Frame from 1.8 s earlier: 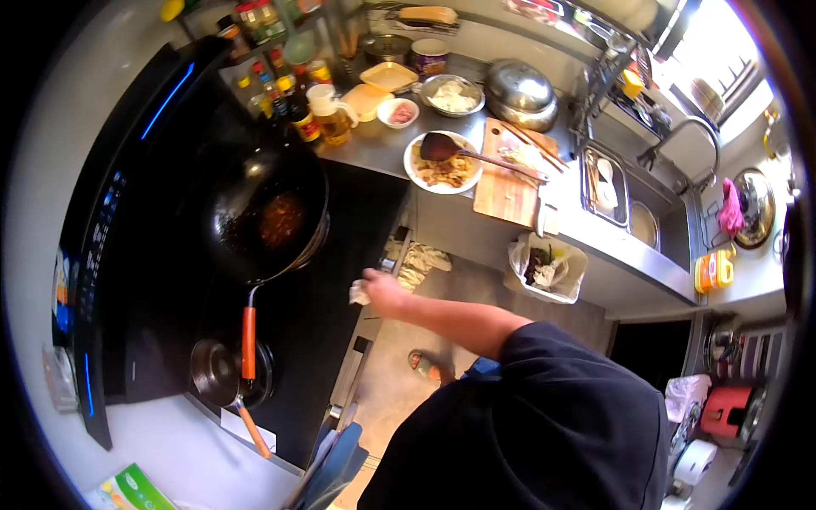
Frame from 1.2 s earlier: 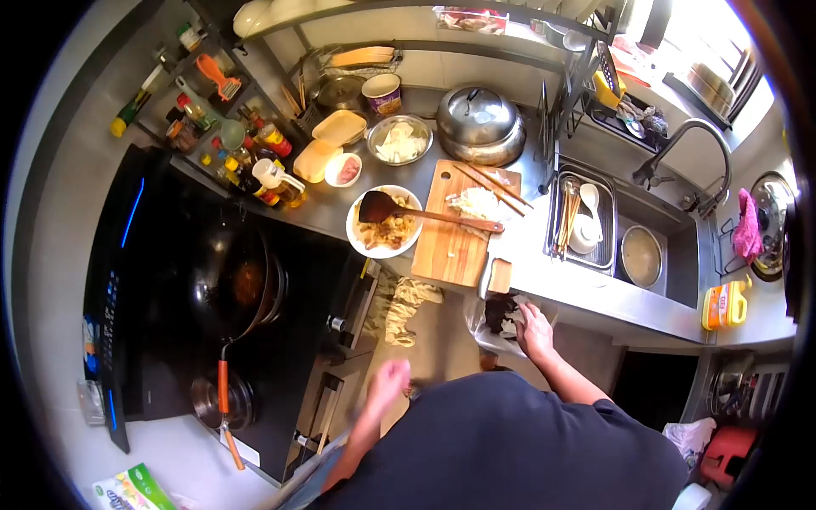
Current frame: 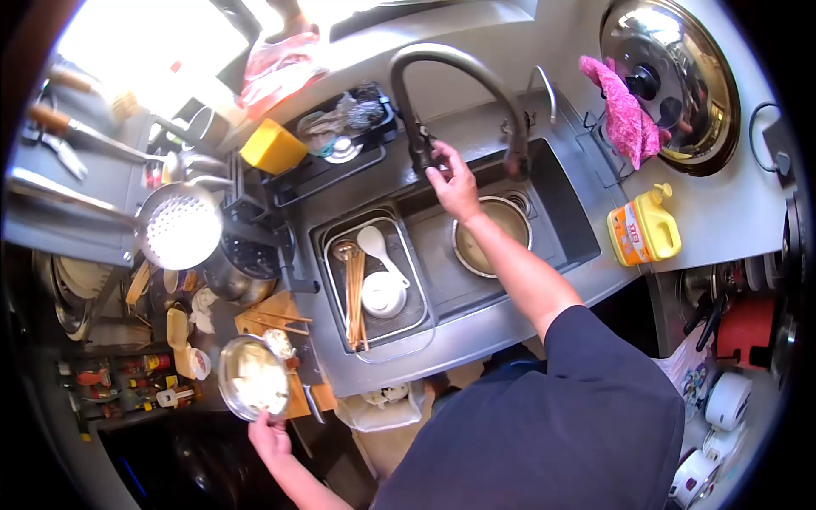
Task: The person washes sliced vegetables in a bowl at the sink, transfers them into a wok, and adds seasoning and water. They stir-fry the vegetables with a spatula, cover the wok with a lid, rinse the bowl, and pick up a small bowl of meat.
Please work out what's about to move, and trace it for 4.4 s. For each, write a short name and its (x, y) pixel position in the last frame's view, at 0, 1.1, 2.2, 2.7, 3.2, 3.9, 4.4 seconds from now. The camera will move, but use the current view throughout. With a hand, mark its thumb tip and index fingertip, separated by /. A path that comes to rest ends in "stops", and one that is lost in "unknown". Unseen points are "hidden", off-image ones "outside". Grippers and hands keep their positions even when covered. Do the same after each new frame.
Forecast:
stainless steel mixing bowl: (254, 379) (490, 206) (514, 195) (521, 206) (505, 199) (509, 216) (509, 216)
white vegetable slices: (259, 379) (489, 211) (513, 201) (518, 210) (504, 206) (498, 219) (498, 218)
faucet lever handle: (435, 153) (419, 122) stops
left hand: (262, 406)/(260, 399) (479, 252)/(475, 256) (498, 253)/(496, 259) (478, 258)/(478, 260) (479, 270)/(478, 273) (483, 225)/(488, 226) (482, 223)/(489, 223)
right hand: (429, 173)/(438, 147) (519, 228)/(514, 215) (537, 221)/(537, 207) (541, 228)/(539, 212) (526, 225)/(523, 210) (508, 232)/(496, 202) (515, 238)/(495, 200)

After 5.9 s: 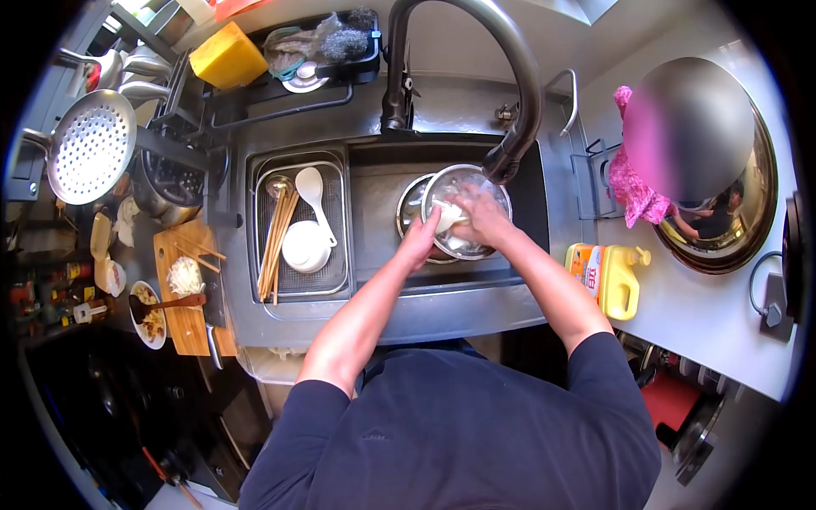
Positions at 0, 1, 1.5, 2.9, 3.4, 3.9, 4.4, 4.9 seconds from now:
stainless steel mixing bowl: (465, 212) (463, 215) (472, 207) (487, 216) (486, 218) (492, 223) (495, 226) (497, 229)
white vegetable slices: (453, 215) (455, 223) (472, 212) (487, 218) (484, 217) (498, 222) (506, 228) (509, 227)
faucet lever handle: (409, 76) (409, 76) (409, 76) (409, 76) (417, 112) (422, 119) stops
left hand: (436, 207)/(441, 209) (442, 212)/(439, 203) (447, 211)/(454, 212) (461, 203)/(444, 175) (428, 131)/(422, 131) (498, 239)/(488, 195) (511, 249)/(510, 200) (514, 249)/(514, 201)
right hand: (453, 230)/(450, 194) (463, 209)/(462, 191) (492, 234)/(483, 229) (503, 246)/(502, 230) (504, 248)/(502, 233) (506, 252)/(503, 236) (510, 255)/(509, 238) (515, 256)/(514, 240)

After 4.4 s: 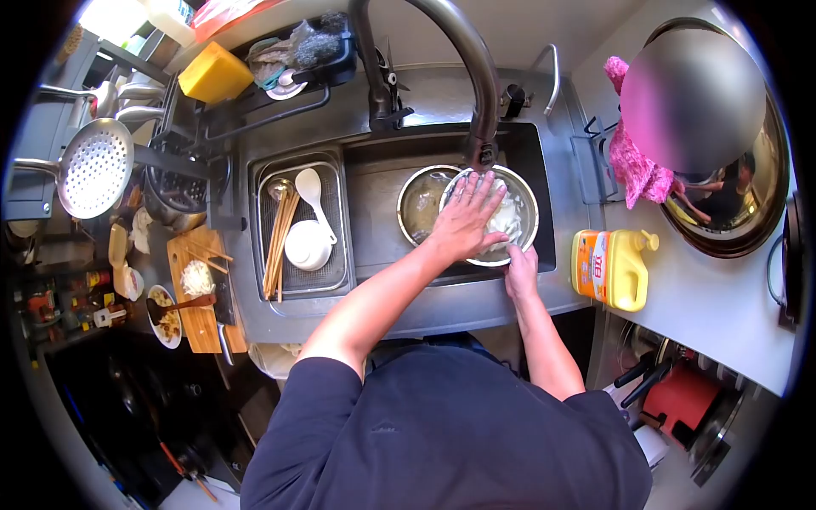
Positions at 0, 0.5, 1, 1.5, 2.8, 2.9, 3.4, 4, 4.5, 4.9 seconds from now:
stainless steel mixing bowl: (491, 215) (493, 218) (498, 217) (500, 215) (516, 209) (515, 209) (513, 204) (509, 204) (505, 204) (501, 204)
white vegetable slices: (502, 217) (506, 216) (512, 216) (515, 213) (529, 206) (529, 205) (529, 198) (525, 196) (520, 196) (515, 195)
right hand: (509, 245)/(508, 227) (514, 245)/(514, 229) (521, 244)/(521, 227) (523, 243)/(523, 226) (542, 235)/(550, 211) (541, 233)/(553, 207) (541, 228)/(561, 201) (535, 227)/(555, 196) (530, 224)/(549, 189) (523, 223)/(542, 185)

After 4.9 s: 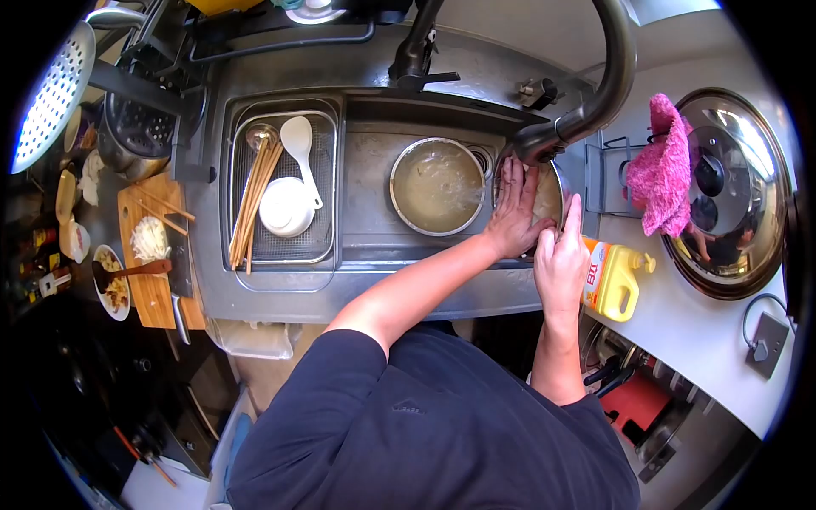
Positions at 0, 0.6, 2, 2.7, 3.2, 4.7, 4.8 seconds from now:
stainless steel mixing bowl: (529, 200) (505, 200) (490, 217) (413, 203) (336, 201) (72, 407) (71, 408)
white vegetable slices: (546, 195) (523, 192) (487, 216) (399, 189) (354, 164) (87, 391) (89, 384)
left hand: (552, 222)/(531, 163) (536, 217)/(503, 161) (499, 222)/(495, 186) (375, 218)/(383, 214) (298, 223)/(322, 210) (80, 418)/(65, 417) (79, 418)/(64, 417)
right hand: (554, 228)/(582, 195) (528, 229)/(555, 189) (504, 242)/(500, 230) (465, 230)/(452, 228) (451, 240)/(450, 226) (121, 401)/(123, 396) (127, 399)/(129, 394)

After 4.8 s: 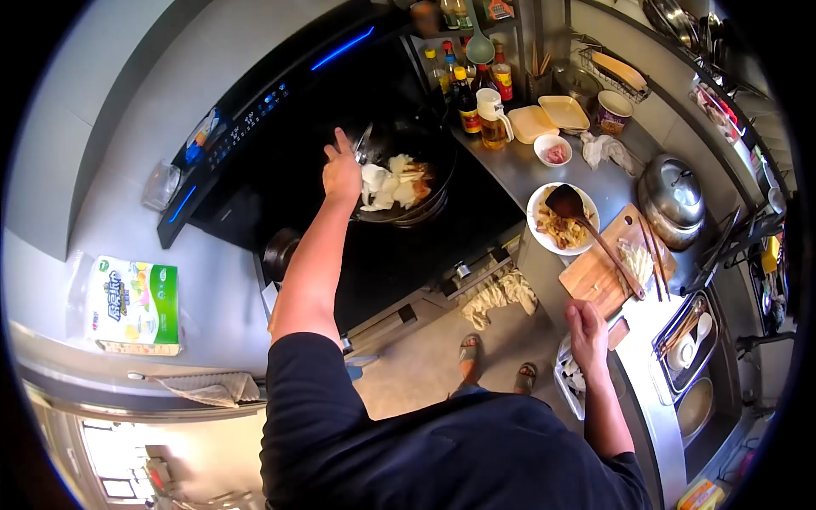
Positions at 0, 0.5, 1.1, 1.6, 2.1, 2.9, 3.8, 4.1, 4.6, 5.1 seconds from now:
stainless steel mixing bowl: (361, 150) (373, 147) (352, 162) (344, 169) (343, 155) (349, 157) (327, 169) (339, 165) (326, 175) (551, 131)
left hand: (346, 165)/(335, 131) (356, 170)/(346, 134) (337, 183)/(330, 170) (334, 193)/(327, 176) (340, 186)/(335, 166) (335, 176)/(317, 149) (328, 190)/(314, 183) (333, 194)/(310, 180) (333, 201)/(327, 190) (505, 178)/(507, 176)
right hand: (572, 308)/(570, 307) (575, 308)/(574, 307) (399, 177)/(390, 168) (357, 181)/(343, 178) (331, 172)/(327, 170) (369, 166)/(362, 161) (372, 150)/(385, 160) (366, 165)/(381, 149) (367, 154)/(379, 158) (580, 163)/(576, 167)

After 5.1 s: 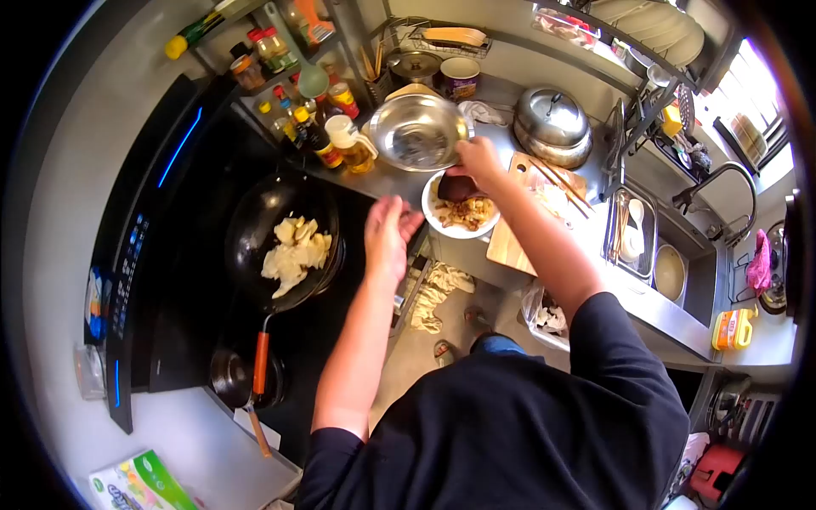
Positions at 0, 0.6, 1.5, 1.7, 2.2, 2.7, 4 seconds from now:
stainless steel mixing bowl: (417, 131) (476, 129) stops
dark wooden spatula: (462, 189) (462, 189) (486, 187) (496, 174) (485, 200) (469, 181) (539, 191)
left hand: (395, 203)/(395, 199) (460, 233)/(464, 234) (458, 232)/(460, 231) (460, 232)/(459, 230) (459, 234)/(457, 227) (460, 231)/(456, 228) (459, 225)/(457, 216)
right hand: (457, 146)/(454, 150) (497, 138)/(495, 145) (550, 214)/(552, 205) (563, 215)/(555, 201) (547, 246)/(541, 234) (539, 219)/(530, 200) (594, 241)/(587, 222)

